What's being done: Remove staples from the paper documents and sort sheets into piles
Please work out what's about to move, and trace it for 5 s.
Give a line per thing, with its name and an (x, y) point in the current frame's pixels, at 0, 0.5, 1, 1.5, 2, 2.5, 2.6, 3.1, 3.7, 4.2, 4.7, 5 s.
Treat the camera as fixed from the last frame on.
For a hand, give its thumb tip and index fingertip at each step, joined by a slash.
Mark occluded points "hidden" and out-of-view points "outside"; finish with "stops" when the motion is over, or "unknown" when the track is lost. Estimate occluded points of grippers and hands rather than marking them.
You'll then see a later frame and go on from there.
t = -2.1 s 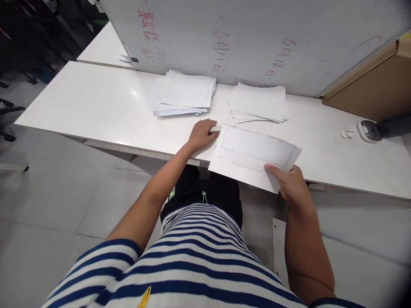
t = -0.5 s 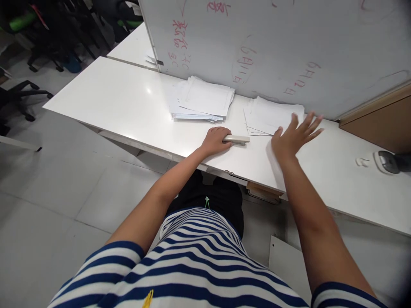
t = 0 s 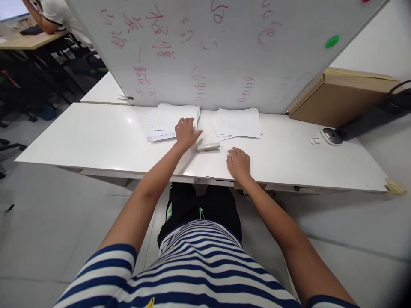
set of white paper sheets: (177, 116) (185, 138) (198, 168) (201, 185) (207, 185) (212, 186) (213, 186) (213, 186) (208, 163) (206, 156) (208, 162) (211, 164)
right hand: (229, 156)/(227, 152) (230, 156)/(227, 152) (220, 172)/(213, 171) (219, 190)/(215, 188) (225, 188)/(224, 184) (232, 186)/(231, 186) (233, 186)/(232, 184) (231, 188)/(232, 182) (224, 171)/(228, 167) (219, 165)/(218, 161) (218, 168)/(217, 164) (223, 172)/(222, 169)

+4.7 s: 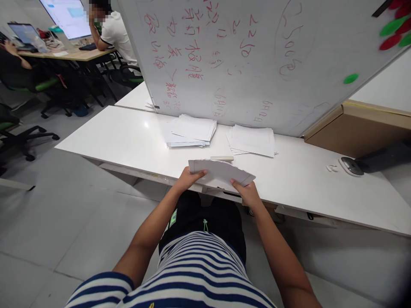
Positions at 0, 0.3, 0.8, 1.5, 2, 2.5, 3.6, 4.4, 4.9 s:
set of white paper sheets: (222, 173) (225, 175) (253, 186) (248, 194) (251, 192) (248, 192) stops
left hand: (207, 171)/(206, 168) (211, 175)/(210, 172) (232, 182)/(231, 180) (230, 155)/(230, 159) unknown
right hand: (231, 180)/(230, 175) (235, 184)/(234, 181) (262, 198)/(263, 195) (257, 205)/(256, 203) (258, 205)/(257, 202) (255, 202)/(254, 201) stops

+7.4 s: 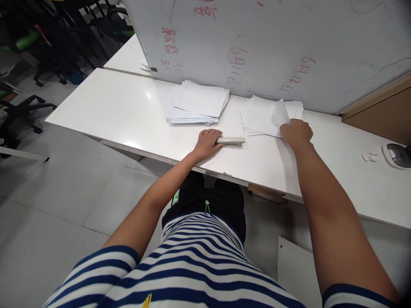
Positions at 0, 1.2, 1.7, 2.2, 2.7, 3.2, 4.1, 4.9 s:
beige stapler: (231, 140) (230, 142) (239, 144) stops
set of white paper sheets: (202, 98) (202, 98) (202, 98) (208, 98) (212, 102) (252, 143) (268, 146) (264, 151)
left hand: (223, 145)/(223, 139) (226, 143)/(223, 134) (215, 112)/(215, 112) (211, 111)/(206, 114) (209, 107)/(204, 110) (244, 171)/(239, 173) (213, 117)/(212, 120) (224, 131)/(215, 133)
right hand: (284, 126)/(284, 128) (280, 134)/(286, 122) (255, 148)/(280, 133) (253, 148)/(272, 134) (253, 147)/(269, 135) (256, 154)/(252, 142) (271, 163)/(273, 159) (269, 165)/(271, 159)

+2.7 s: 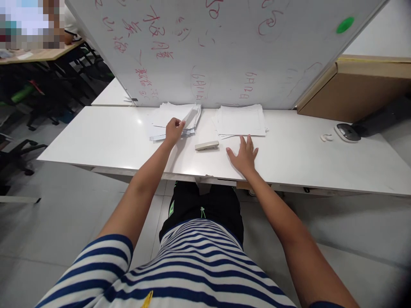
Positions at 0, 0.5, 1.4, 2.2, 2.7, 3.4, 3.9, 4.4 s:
set of white paper sheets: (186, 118) (219, 144) (237, 145) (234, 149) (222, 174) (223, 183) (222, 184) (219, 180)
left hand: (184, 122)/(181, 126) (219, 170)/(216, 172) (189, 130)/(190, 133) (195, 139)/(190, 142) (234, 204)/(231, 202) (194, 134)/(192, 126) (182, 121)/(176, 124) (188, 137)/(183, 144)
right hand: (227, 149)/(239, 136) (224, 153)/(222, 144) (244, 159)/(246, 155) (241, 161)/(244, 155) (241, 177)/(231, 176) (234, 188)/(234, 187) (235, 187)/(233, 187) (231, 186)/(229, 184)

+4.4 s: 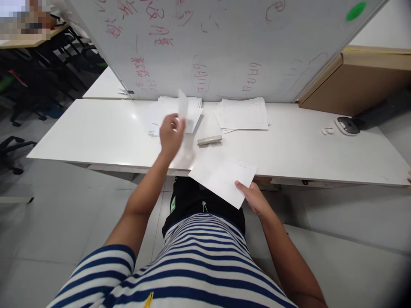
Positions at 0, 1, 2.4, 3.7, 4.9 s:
set of white paper sheets: (223, 175) (220, 183) (215, 181) (205, 146) (211, 151)
left hand: (193, 131)/(187, 139) (189, 180)/(189, 178) (192, 185)/(188, 171) (185, 148)/(184, 140) (192, 149)/(192, 150)
right hand: (235, 181)/(232, 179) (232, 186)/(228, 180) (239, 175)/(238, 174) (222, 152)/(223, 145) (222, 153)/(220, 151)

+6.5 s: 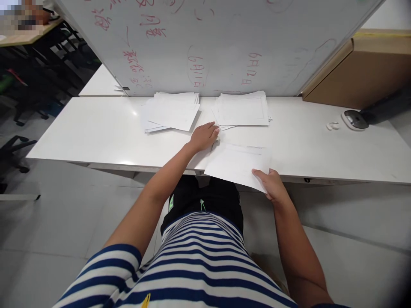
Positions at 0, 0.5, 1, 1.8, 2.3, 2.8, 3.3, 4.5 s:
set of white paper sheets: (239, 165) (238, 165) (239, 163) (263, 161) (244, 165) (260, 123) (240, 109) (241, 111)
left hand: (218, 129)/(219, 128) (219, 131)/(220, 130) (220, 133)/(221, 130) (206, 143)/(205, 134) (201, 143)/(204, 136) (203, 143)/(203, 133) (203, 143)/(205, 136) (182, 123)/(182, 121)
right hand: (251, 169)/(253, 169) (250, 170)/(252, 170) (251, 169)/(253, 169) (277, 169)/(279, 166) (259, 170)/(261, 167) (272, 132)/(274, 130) (257, 107)/(255, 108) (236, 141)/(243, 128)

